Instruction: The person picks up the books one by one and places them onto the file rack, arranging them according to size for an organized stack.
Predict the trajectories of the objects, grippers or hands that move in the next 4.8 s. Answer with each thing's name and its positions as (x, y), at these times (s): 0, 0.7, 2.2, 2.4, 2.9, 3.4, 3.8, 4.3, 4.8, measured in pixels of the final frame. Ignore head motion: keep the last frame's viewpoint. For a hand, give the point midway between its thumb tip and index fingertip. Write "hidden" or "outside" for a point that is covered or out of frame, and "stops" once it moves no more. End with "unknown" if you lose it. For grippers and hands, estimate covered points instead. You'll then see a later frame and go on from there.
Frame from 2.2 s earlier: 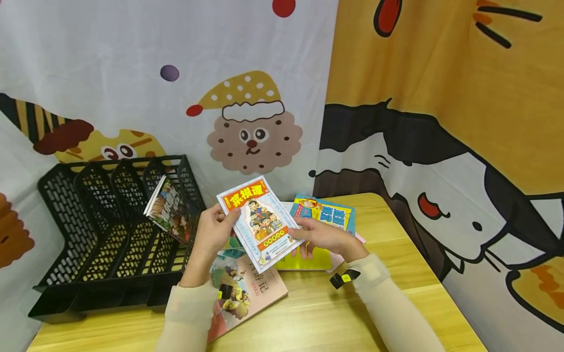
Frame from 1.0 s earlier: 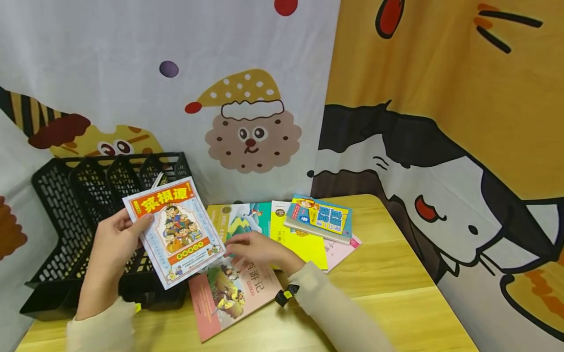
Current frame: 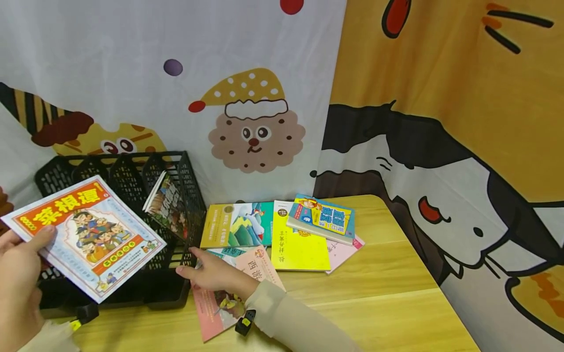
white book with red and yellow title: (88, 236) (100, 207) (147, 208) (147, 205) (150, 210) stops
pink illustrated book: (231, 300) (231, 300) (231, 300) (231, 300) (231, 300) (231, 300) (231, 300) (241, 289) (247, 277)
left hand: (46, 221) (69, 206) (148, 215) (147, 215) (142, 201) (184, 212) (218, 247) (221, 266) (223, 260)
right hand: (182, 257) (183, 256) (182, 258) (184, 257) (211, 252) (253, 241) (264, 252) (263, 257) (264, 241)

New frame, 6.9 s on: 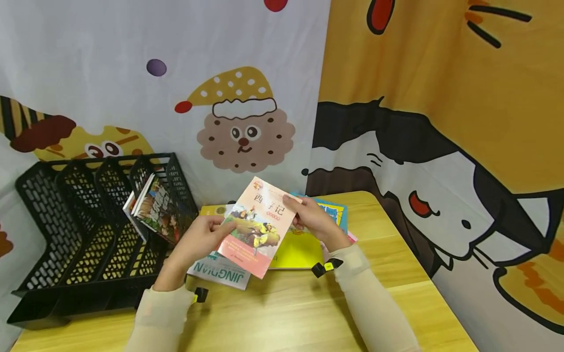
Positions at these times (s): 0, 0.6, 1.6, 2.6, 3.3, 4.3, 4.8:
pink illustrated book: (258, 226) (251, 212) (243, 207) (213, 219) (182, 224) (108, 243) hidden
left hand: (226, 231) (228, 230) (227, 211) (188, 199) (153, 200) (74, 217) unknown
right hand: (282, 206) (269, 223) (275, 221) (260, 234) (243, 244) (184, 261) (173, 264)

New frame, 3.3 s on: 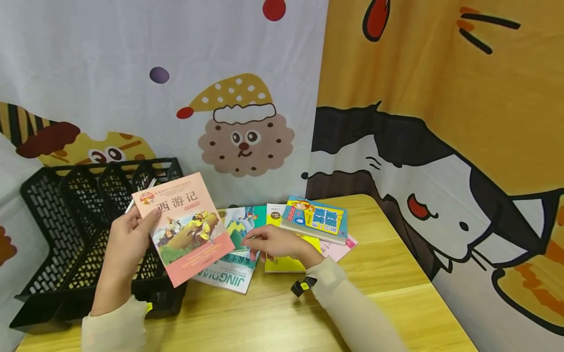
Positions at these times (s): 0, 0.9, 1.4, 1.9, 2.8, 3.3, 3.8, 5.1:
pink illustrated book: (183, 227) (111, 246) hidden hidden (100, 206) (98, 208) (120, 209) (123, 214)
left hand: (155, 204) (78, 221) unknown
right hand: (243, 247) (185, 264) (174, 267) (175, 266) (174, 267) (173, 267) (173, 267) (178, 267)

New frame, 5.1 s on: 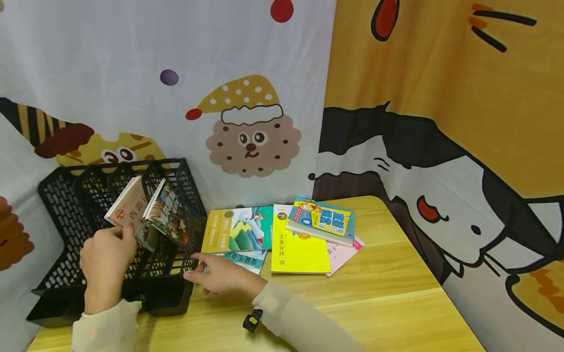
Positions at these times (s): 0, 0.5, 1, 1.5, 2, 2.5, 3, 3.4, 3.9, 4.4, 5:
blue book with yellow title panel: (322, 219) (322, 219) (322, 219) (322, 219) (322, 219) (321, 219) (321, 219) (321, 219) (318, 212) (299, 214) (276, 224)
left hand: (127, 237) (150, 220) (226, 219) (257, 223) (276, 225) (288, 217) (289, 212) (294, 213) (290, 215) (270, 223) (244, 231)
right hand: (186, 265) (215, 249) (258, 232) (305, 215) (341, 210) (352, 217) (355, 223) (352, 220) (345, 203) (326, 202) (301, 212)

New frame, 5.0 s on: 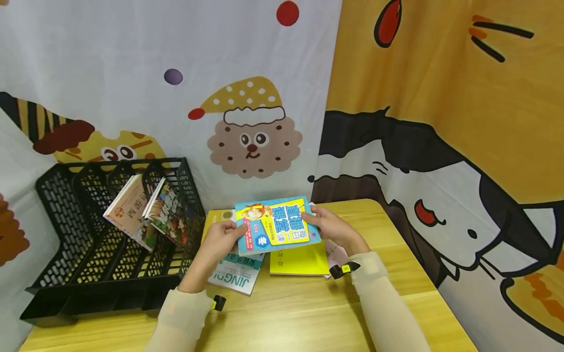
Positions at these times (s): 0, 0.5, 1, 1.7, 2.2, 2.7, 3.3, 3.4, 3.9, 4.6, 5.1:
blue book with yellow title panel: (277, 225) (279, 239) (276, 234) (268, 213) (269, 221) (261, 214) (263, 228) (267, 230) (260, 233) (219, 229) (177, 230)
left hand: (244, 231) (245, 236) (247, 238) (252, 228) (254, 229) (249, 224) (241, 223) (247, 221) (241, 217) (198, 216) (152, 214)
right hand: (301, 214) (300, 218) (303, 217) (286, 225) (283, 229) (285, 228) (286, 232) (285, 230) (281, 231) (266, 244) (239, 253)

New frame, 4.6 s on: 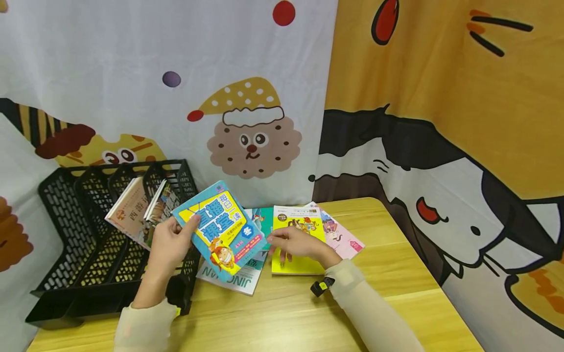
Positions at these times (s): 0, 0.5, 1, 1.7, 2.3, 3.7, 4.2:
blue book with yellow title panel: (219, 230) (178, 231) (142, 239) (91, 242) (84, 216) (105, 203) (125, 207)
left hand: (199, 217) (153, 217) (114, 225) (50, 237) (52, 223) (83, 211) (109, 219)
right hand: (267, 245) (240, 253) (208, 250) (186, 251) stops

